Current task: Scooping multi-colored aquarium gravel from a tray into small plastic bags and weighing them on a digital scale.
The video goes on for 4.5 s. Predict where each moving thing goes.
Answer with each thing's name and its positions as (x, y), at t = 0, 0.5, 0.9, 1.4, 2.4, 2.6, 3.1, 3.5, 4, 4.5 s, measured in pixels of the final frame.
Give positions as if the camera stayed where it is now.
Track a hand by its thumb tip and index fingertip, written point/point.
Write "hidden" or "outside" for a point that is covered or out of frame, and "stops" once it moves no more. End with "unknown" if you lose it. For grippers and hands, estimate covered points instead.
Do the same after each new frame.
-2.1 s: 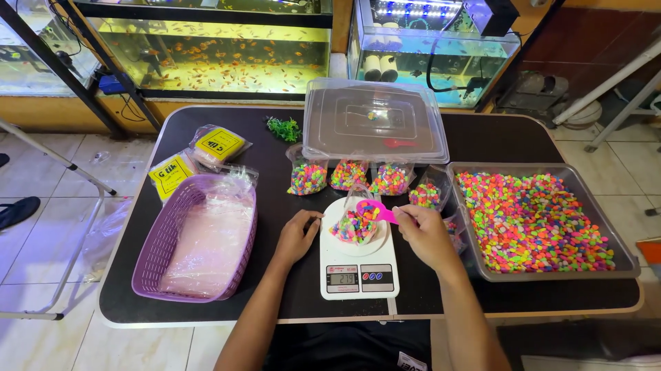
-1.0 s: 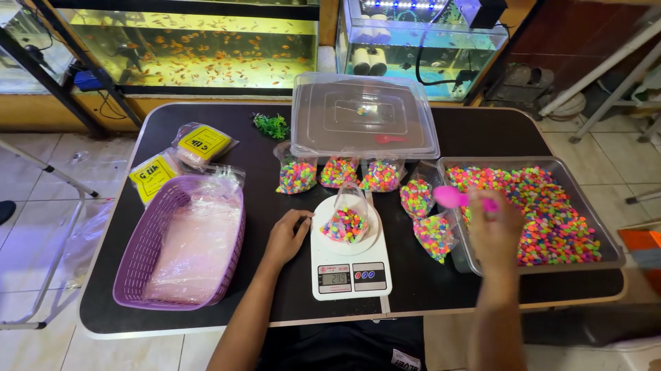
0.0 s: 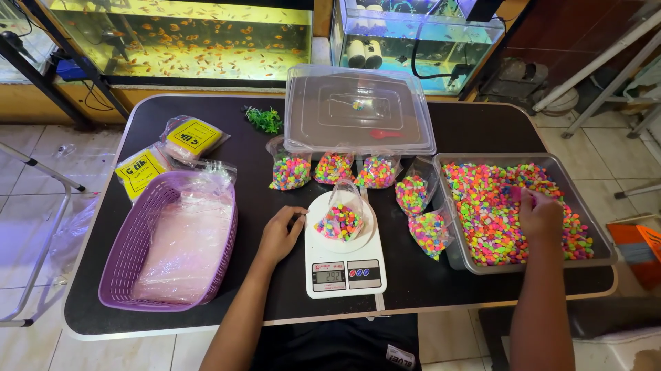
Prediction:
pink plastic scoop: (515, 193) (510, 190) (508, 190) (509, 199) (512, 191) (510, 189) (512, 185) (437, 185) (368, 201) (356, 207)
right hand: (522, 189)/(527, 190) (516, 188)/(519, 191) (511, 191)/(515, 191) (519, 196)/(519, 196) (525, 192)/(518, 197) (525, 191)/(519, 194) (527, 188)/(519, 188) (461, 183)/(454, 180) (381, 196)/(373, 195) (358, 219)/(366, 223)

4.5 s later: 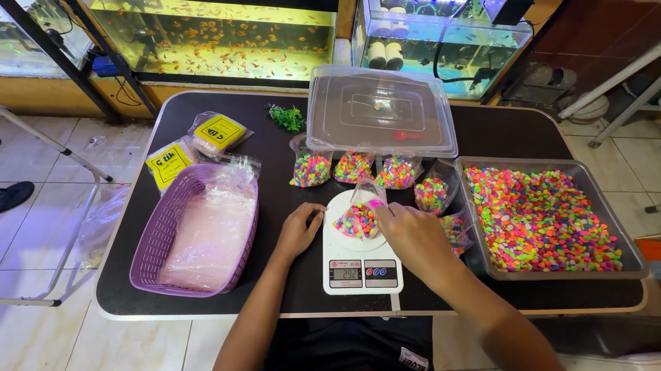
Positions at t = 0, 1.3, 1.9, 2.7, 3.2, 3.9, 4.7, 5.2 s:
pink plastic scoop: (377, 206) (526, 233) (516, 224) (508, 225) (504, 227) (503, 228) (524, 214) (485, 200)
right hand: (378, 218)/(386, 222) (536, 223)/(542, 253) (528, 222)/(525, 228) (518, 223)/(515, 226) (511, 228)/(504, 238) (510, 229)/(508, 236) (532, 221)/(525, 225) (502, 206)/(493, 209)

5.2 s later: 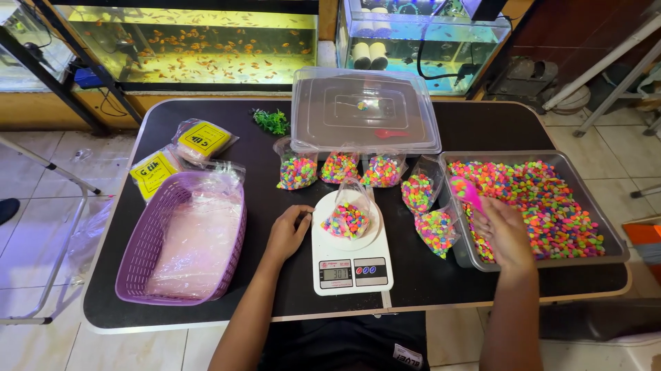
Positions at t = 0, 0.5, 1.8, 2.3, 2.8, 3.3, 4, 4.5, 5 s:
pink plastic scoop: (469, 194) (375, 207) (503, 204) (484, 170) (472, 178) (480, 206) (500, 221) (504, 198) (499, 197)
right hand: (485, 199)/(476, 202) (387, 206)/(379, 216) (505, 206)/(513, 204) (489, 175)/(489, 170) (480, 184)/(477, 179) (483, 225)/(484, 210) (512, 227)/(514, 222) (516, 205)/(517, 208) (504, 204)/(502, 213)

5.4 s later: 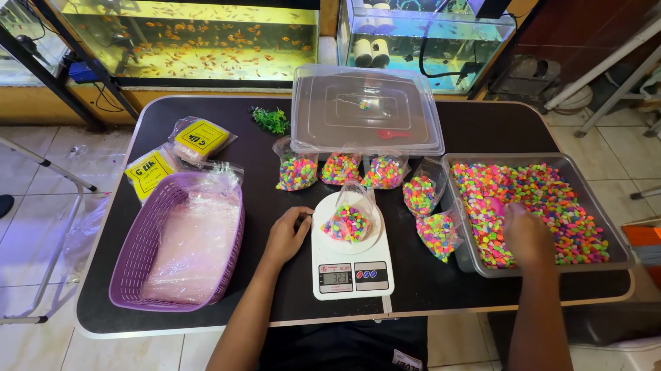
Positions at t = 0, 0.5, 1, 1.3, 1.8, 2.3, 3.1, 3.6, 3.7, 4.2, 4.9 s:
pink plastic scoop: (499, 207) (495, 205) (492, 209) (482, 205) (485, 207) (500, 199) (432, 205) (370, 210) (372, 210) (379, 210) (530, 245)
right hand: (508, 210)/(508, 214) (507, 205)/(507, 214) (504, 210)/(505, 234) (489, 211)/(484, 213) (495, 216)/(489, 216) (513, 207)/(503, 210) (451, 208)/(442, 202) (382, 211)/(380, 219) (378, 212)/(383, 218) (380, 216)/(381, 216) (541, 228)/(547, 245)

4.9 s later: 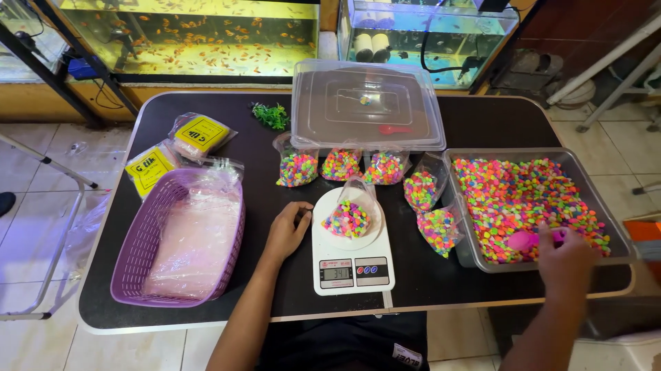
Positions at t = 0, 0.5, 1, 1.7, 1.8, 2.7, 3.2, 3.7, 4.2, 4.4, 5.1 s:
pink plastic scoop: (530, 240) (515, 227) (508, 220) (500, 222) (499, 222) (504, 213) (506, 210) (507, 202) (408, 207) (377, 215) (365, 206)
right hand: (541, 223)/(547, 240) (527, 216)/(528, 228) (524, 212)/(520, 225) (506, 221)/(504, 223) (506, 219)/(504, 222) (509, 215)/(512, 218) (515, 213)/(516, 215) (518, 210)/(516, 208) (425, 207)/(421, 203) (391, 214)/(389, 210) (374, 215)/(373, 215)

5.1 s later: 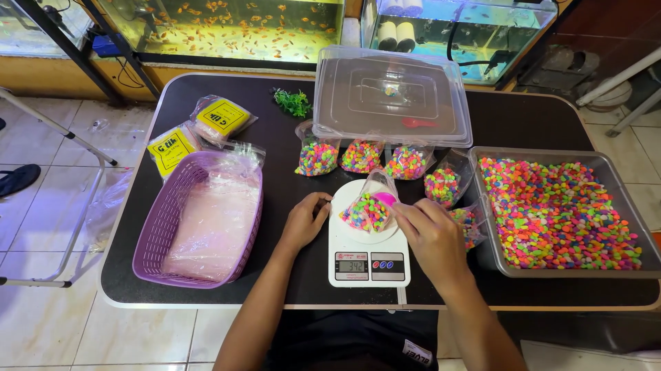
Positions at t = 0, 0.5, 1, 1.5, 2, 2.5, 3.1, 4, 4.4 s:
pink plastic scoop: (387, 201) (520, 219) (547, 234) (557, 180) (542, 197) (535, 207) (529, 212) (552, 199) (543, 191)
right hand: (396, 211)/(396, 211) (530, 226)/(534, 220) (558, 234)/(569, 236) (558, 184)/(559, 200) (551, 202)/(552, 202) (543, 212)/(543, 212) (538, 216)/(542, 239) (561, 206)/(555, 220) (552, 200)/(551, 216)

